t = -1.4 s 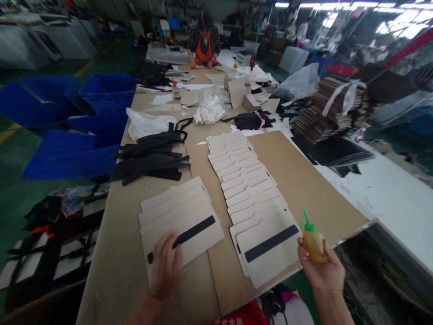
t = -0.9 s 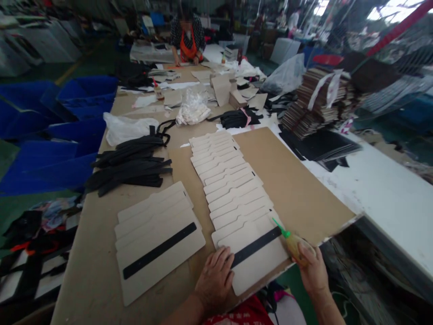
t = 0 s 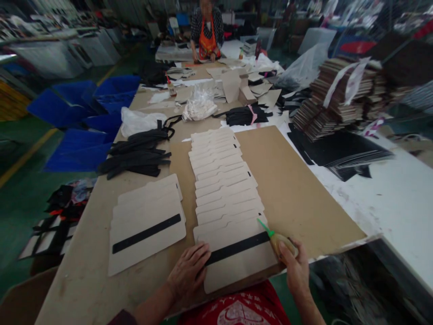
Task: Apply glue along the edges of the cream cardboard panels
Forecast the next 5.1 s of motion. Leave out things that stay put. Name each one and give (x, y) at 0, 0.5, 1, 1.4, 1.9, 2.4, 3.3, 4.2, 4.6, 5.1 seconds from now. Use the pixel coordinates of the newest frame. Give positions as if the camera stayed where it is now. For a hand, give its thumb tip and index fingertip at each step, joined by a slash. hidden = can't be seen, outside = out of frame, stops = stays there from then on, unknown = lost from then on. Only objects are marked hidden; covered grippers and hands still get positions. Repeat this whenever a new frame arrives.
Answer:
glue bottle with green nozzle: (281, 243) (282, 242) (279, 244) (272, 245) (265, 245) (253, 248) (226, 254) (278, 257) (283, 267) (288, 265)
right hand: (283, 243)/(288, 240) (283, 243)/(288, 238) (279, 245)/(285, 239) (274, 245)/(280, 240) (266, 248)/(272, 240) (253, 252)/(258, 242) (227, 258)/(231, 247) (288, 254)/(287, 253) (292, 270)/(291, 264) (297, 265)/(299, 263)

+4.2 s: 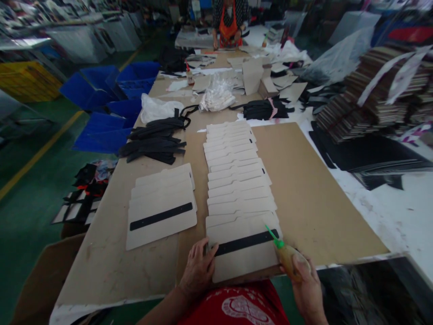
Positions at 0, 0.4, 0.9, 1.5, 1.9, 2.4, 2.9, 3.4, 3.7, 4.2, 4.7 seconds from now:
glue bottle with green nozzle: (287, 258) (291, 269) (297, 268) (293, 243) (286, 241) (276, 239) (262, 239) (244, 237) (236, 237) (242, 235) (268, 238)
cream cardboard panel with black strip: (245, 243) (246, 246) (246, 251) stops
left hand: (209, 258)/(218, 245) (209, 259)/(217, 246) (208, 253)/(213, 242) (205, 238)/(213, 226) (206, 238)/(214, 227) stops
right hand: (299, 257)/(297, 255) (302, 273)/(301, 268) (308, 269)/(309, 267) (292, 242)/(301, 240) (288, 243)/(295, 238) (275, 242)/(283, 235) (262, 241)/(268, 234) (243, 239)/(248, 231) (235, 239)/(238, 230) (240, 237)/(249, 225) (275, 236)/(270, 231)

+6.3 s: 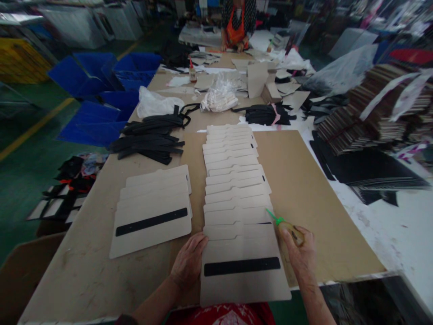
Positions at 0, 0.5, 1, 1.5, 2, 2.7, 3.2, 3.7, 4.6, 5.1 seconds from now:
glue bottle with green nozzle: (288, 231) (286, 231) (281, 231) (266, 231) (252, 231) (229, 232) (273, 227) (282, 218) (259, 218) (241, 220)
left hand: (198, 251)/(209, 239) (205, 248)/(209, 231) (208, 246)/(210, 229) (208, 246)/(211, 230) (209, 247)/(212, 230) (210, 248)/(212, 230) (206, 234)/(209, 220) stops
right hand: (285, 231)/(294, 228) (286, 231)/(294, 228) (280, 230)/(288, 227) (265, 231)/(272, 227) (250, 230)/(257, 226) (229, 232)/(234, 226) (278, 221)/(281, 224) (283, 214)/(290, 214) (259, 216)/(266, 213) (241, 218)/(247, 214)

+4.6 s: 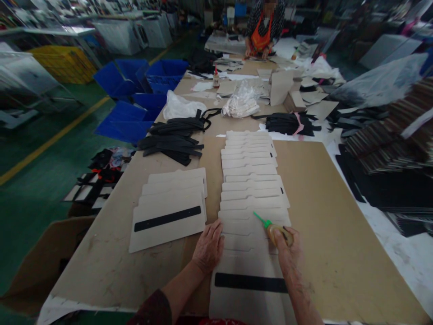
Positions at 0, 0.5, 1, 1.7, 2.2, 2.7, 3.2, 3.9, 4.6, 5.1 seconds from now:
glue bottle with green nozzle: (276, 233) (257, 232) (243, 232) (300, 221) (296, 220) (285, 220) (265, 219) (247, 220) (293, 211) (290, 209)
left hand: (222, 238)/(225, 226) (222, 238)/(225, 227) (222, 238)/(225, 227) (221, 237)/(224, 227) (221, 236)/(225, 227) (221, 237)/(225, 227) (222, 237)/(225, 227) (222, 238)/(225, 227) (223, 213)/(227, 205) (215, 210)/(222, 199)
right hand: (277, 231)/(284, 229) (258, 230)/(264, 226) (242, 229)/(248, 224) (304, 216)/(310, 218) (299, 217)/(306, 217) (286, 216)/(293, 216) (265, 216)/(271, 213) (246, 216)/(252, 213) (298, 207)/(302, 210) unknown

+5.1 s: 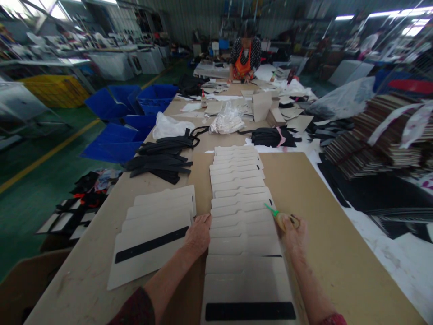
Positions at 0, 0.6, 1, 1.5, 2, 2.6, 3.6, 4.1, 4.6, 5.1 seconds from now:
glue bottle with green nozzle: (279, 222) (275, 221) (276, 217) (272, 217) (260, 221) (246, 225) (235, 226) (279, 213) (278, 212) (266, 210)
left hand: (205, 229)/(212, 217) (204, 229)/(212, 218) (203, 232)/(212, 218) (204, 231)/(211, 218) (207, 231)/(213, 218) (209, 231)/(214, 219) (205, 231)/(212, 219) (207, 219)/(215, 208) stops

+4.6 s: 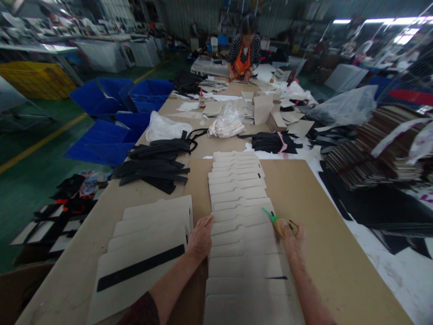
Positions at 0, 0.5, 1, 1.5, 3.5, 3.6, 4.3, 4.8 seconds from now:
glue bottle with green nozzle: (281, 227) (269, 226) (257, 227) (240, 227) hidden (285, 217) (285, 217) (275, 215)
left hand: (206, 233)/(215, 219) (206, 232)/(214, 220) (207, 231)/(214, 220) (207, 232)/(215, 220) (225, 219)/(231, 209) (229, 220)/(236, 209) (230, 220)/(235, 209) (215, 219)/(219, 213)
right hand: (283, 222)/(290, 223) (271, 221)/(277, 220) (257, 222)/(262, 219) (240, 224)/(246, 220) unknown

